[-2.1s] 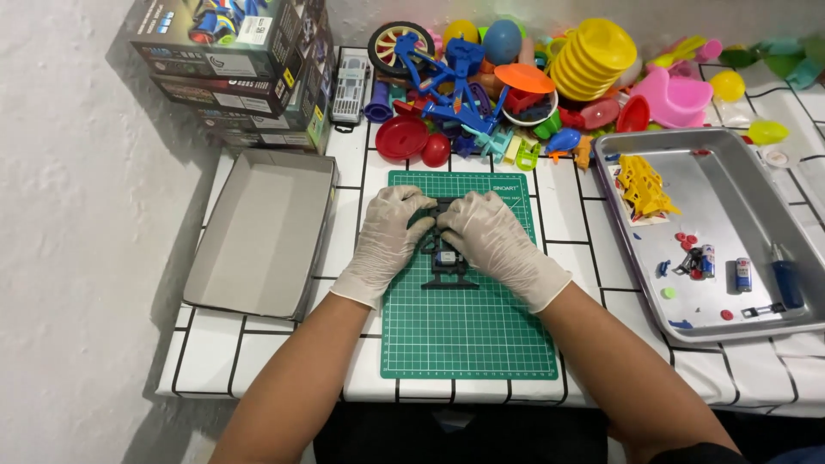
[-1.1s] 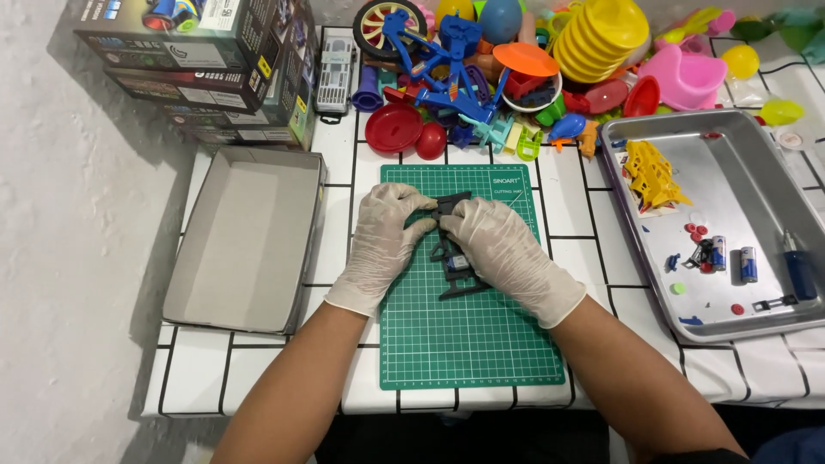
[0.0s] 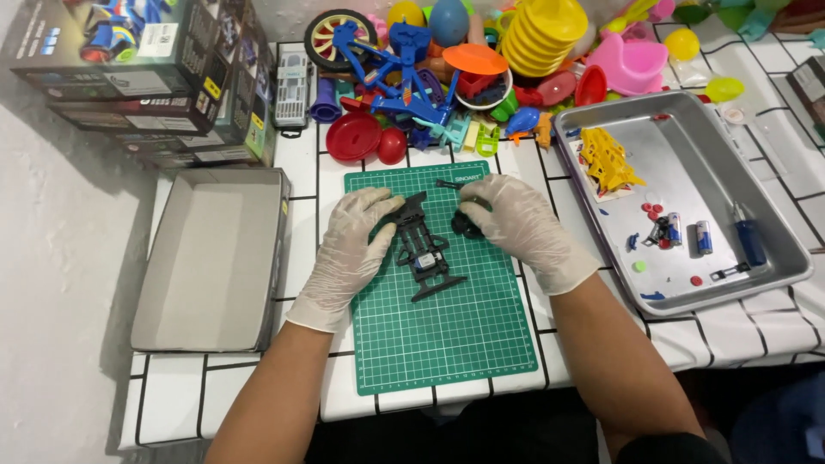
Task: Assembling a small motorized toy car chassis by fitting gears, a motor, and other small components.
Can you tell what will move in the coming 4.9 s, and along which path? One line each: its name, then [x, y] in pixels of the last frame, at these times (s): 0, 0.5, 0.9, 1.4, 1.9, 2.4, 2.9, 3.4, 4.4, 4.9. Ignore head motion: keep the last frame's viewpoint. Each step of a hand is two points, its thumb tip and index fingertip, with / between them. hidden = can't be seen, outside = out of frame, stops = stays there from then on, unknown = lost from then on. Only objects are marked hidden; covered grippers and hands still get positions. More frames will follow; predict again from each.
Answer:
black toy car chassis: [420, 247] [421, 251] [419, 254] [418, 254] [418, 254] [418, 254] [421, 258] [408, 250] [404, 260] [405, 260]
black wheel with metal axle: hidden [461, 184] [459, 178] [467, 180] [474, 177] [483, 166] [484, 160] [437, 200] [458, 312] [454, 307]
left hand: [396, 224]/[403, 200] [394, 230]/[397, 212] [387, 234]/[386, 226] [641, 285]/[648, 277] [652, 249]/[654, 257] [652, 232]/[669, 232] [425, 216]/[425, 211] [388, 222]/[385, 222] [419, 230]/[416, 232] [420, 234]/[414, 237]
right hand: [466, 205]/[457, 196] [466, 184]/[458, 172] [468, 173]/[461, 162] [475, 173]/[462, 162] [482, 171]/[471, 160] [491, 162]/[480, 145] [495, 155]/[483, 140] [420, 222]/[426, 186] [458, 317]/[449, 306] [452, 310]/[446, 301]

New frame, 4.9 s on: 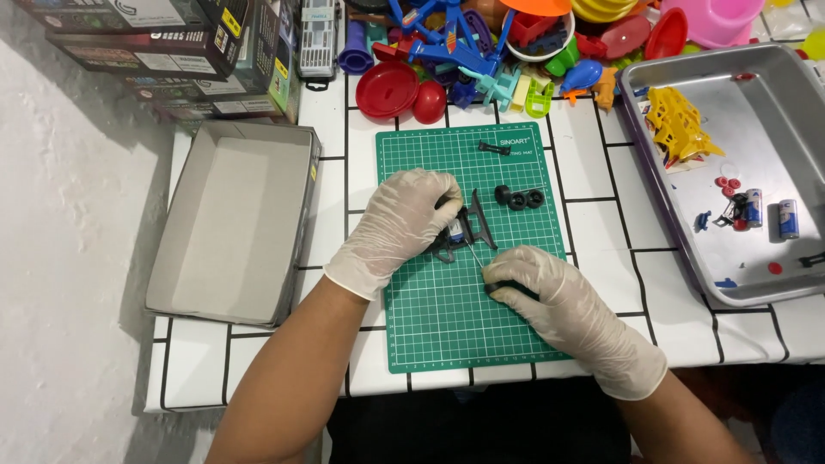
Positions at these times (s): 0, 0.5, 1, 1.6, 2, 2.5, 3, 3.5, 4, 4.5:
black toy car chassis: [441, 233] [445, 234] [446, 235] [446, 235] [446, 235] [447, 237] [448, 237] [442, 227] [427, 203] [437, 191]
black wheel with metal axle: [494, 287] [483, 283] [485, 278] [483, 269] [481, 265] [480, 264] [484, 262] [489, 244] [483, 210] [499, 182]
left hand: [459, 204]/[451, 207] [461, 203]/[454, 209] [459, 208]/[456, 219] [459, 207]/[458, 217] [459, 208]/[458, 215] [460, 210]/[459, 216] [463, 213]/[461, 220] [462, 184]/[466, 184] [435, 168]/[439, 159] [448, 152]/[447, 138]
right hand: [491, 291]/[486, 281] [485, 286]/[481, 274] [485, 281]/[482, 266] [481, 271]/[481, 257] [481, 268]/[476, 252] [480, 268]/[476, 251] [483, 264]/[480, 249] [489, 247]/[487, 229] [478, 216]/[476, 196] [493, 194]/[491, 159]

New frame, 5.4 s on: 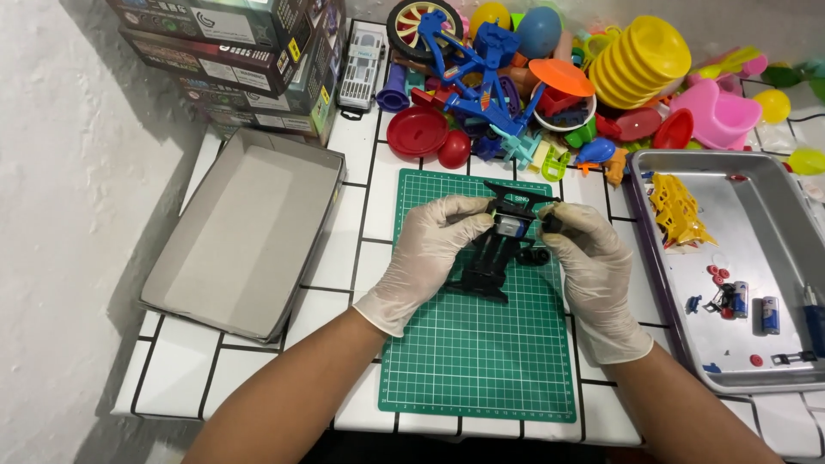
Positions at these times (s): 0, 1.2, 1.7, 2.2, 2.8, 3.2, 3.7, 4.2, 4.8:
black toy car chassis: [498, 246] [507, 251] [511, 251] [513, 256] [514, 256] [514, 255] [509, 250] [476, 288] [493, 216]
black wheel with metal axle: [550, 224] [562, 228] [568, 230] [565, 237] [560, 230] [556, 232] [555, 229] [521, 297] [516, 261]
small green gear: hidden hidden hidden hidden hidden hidden hidden [502, 260] [535, 221]
left hand: [498, 217]/[492, 199] [504, 226]/[499, 208] [506, 224]/[506, 206] [510, 226]/[510, 214] [515, 228]/[515, 207] [514, 228]/[513, 209] [519, 236]/[513, 198] [502, 277]/[506, 220] [403, 200]/[446, 180]
right hand: [544, 232]/[555, 207] [554, 235]/[561, 210] [560, 236]/[571, 214] [560, 245]/[572, 221] [554, 238]/[568, 212] [545, 240]/[559, 219] [540, 238]/[555, 214] [519, 251]/[509, 239] [539, 233]/[539, 222]

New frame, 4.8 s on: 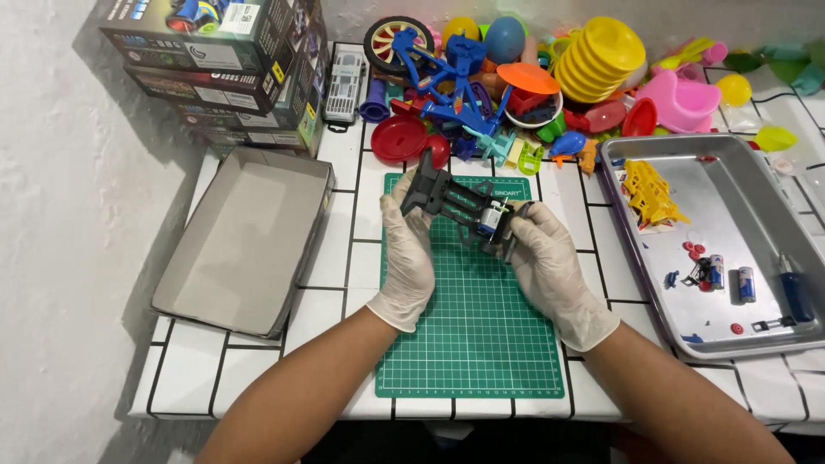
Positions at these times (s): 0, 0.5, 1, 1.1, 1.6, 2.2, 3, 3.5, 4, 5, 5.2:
black toy car chassis: [464, 208] [432, 207] [424, 202] [423, 203] [422, 205] [441, 211] [442, 210] [444, 210] [444, 211] [451, 219] [451, 214]
black wheel with metal axle: [489, 247] [437, 252] [415, 242] [415, 241] [413, 245] [427, 250] [426, 248] [428, 249] [428, 249] hidden hidden
small green gear: [503, 209] [470, 224] [453, 222] [454, 223] [452, 227] [468, 240] stops
small black wheel: [519, 246] [519, 246] [519, 246] [523, 237] [526, 234] [498, 240] [487, 240] [488, 240] [486, 242] [484, 250] [484, 251]
left hand: [379, 198]/[419, 178] [387, 193]/[447, 178] [370, 179]/[436, 171] [370, 182]/[437, 174] [371, 182]/[438, 175] [420, 184]/[462, 186] [422, 183]/[463, 183] [420, 183]/[458, 186] [423, 182]/[463, 186] [445, 194]/[463, 198] [451, 186]/[469, 197]
right hand: [510, 221]/[509, 210] [469, 254]/[476, 231] [537, 224]/[519, 204] [523, 248]/[506, 228] [527, 246]/[513, 223] [489, 250]/[496, 224] [490, 244]/[485, 225] [488, 241]/[483, 224] [483, 244]/[478, 228] [483, 250]/[480, 233] [484, 251]/[480, 234]

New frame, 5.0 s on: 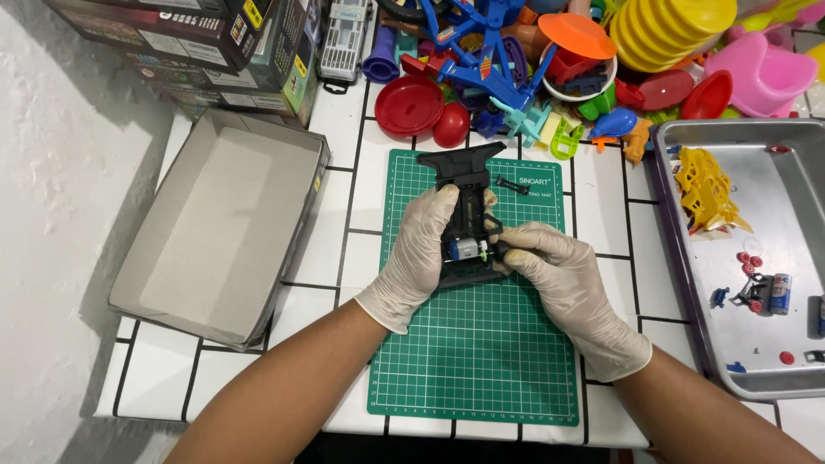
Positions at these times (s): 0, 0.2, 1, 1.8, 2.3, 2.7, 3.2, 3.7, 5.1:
black toy car chassis: [467, 218] [468, 218] [463, 217] [465, 222] [470, 219] [474, 219] [461, 207] [465, 210] [447, 235]
small black wheel: [501, 251] [501, 251] [500, 242] [497, 250] [499, 244] [503, 243] [502, 234] [505, 238] [466, 267]
left hand: [462, 188]/[483, 191] [471, 184]/[492, 196] [488, 198]/[506, 195] [468, 198]/[483, 196] [498, 205]/[511, 193] [504, 204]/[516, 201] [482, 192]/[477, 213] [491, 196]/[480, 226] [474, 240]/[463, 230]
right hand: [502, 257]/[499, 235] [502, 258]/[500, 235] [508, 255]/[506, 230] [501, 263]/[500, 242] [504, 260]/[505, 236] [507, 257]/[508, 230] [547, 236]/[522, 246] [526, 254]/[528, 217] [588, 229]/[566, 218]

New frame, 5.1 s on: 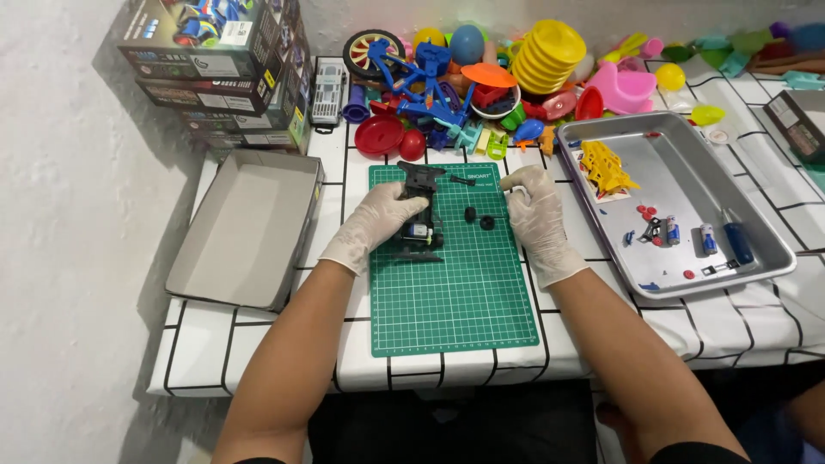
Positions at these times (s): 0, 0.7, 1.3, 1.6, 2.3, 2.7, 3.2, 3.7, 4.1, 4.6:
black toy car chassis: [419, 215] [416, 227] [427, 231] [427, 231] [430, 229] [434, 225] [432, 214] stops
small black wheel: [437, 240] [437, 246] [450, 247] [450, 247] [452, 249] [453, 250] [444, 243] stops
black wheel with metal axle: [470, 214] [470, 214] [470, 214] [471, 214] [479, 193] [484, 193] [485, 194] [484, 193] [485, 193] [469, 204]
left hand: [436, 207]/[429, 207] [398, 199]/[400, 190] [401, 185]/[406, 177] [405, 189]/[406, 180] [425, 212]/[419, 188] [424, 210]/[425, 172] [420, 196]/[415, 159] stops
right hand: [518, 194]/[500, 187] [510, 200]/[493, 198] [478, 210]/[475, 190] [468, 221]/[462, 204] [472, 196]/[476, 177] [481, 188]/[480, 176] [479, 187]/[483, 176] [480, 185]/[483, 175] [480, 185]/[479, 175] [463, 203]/[466, 184]

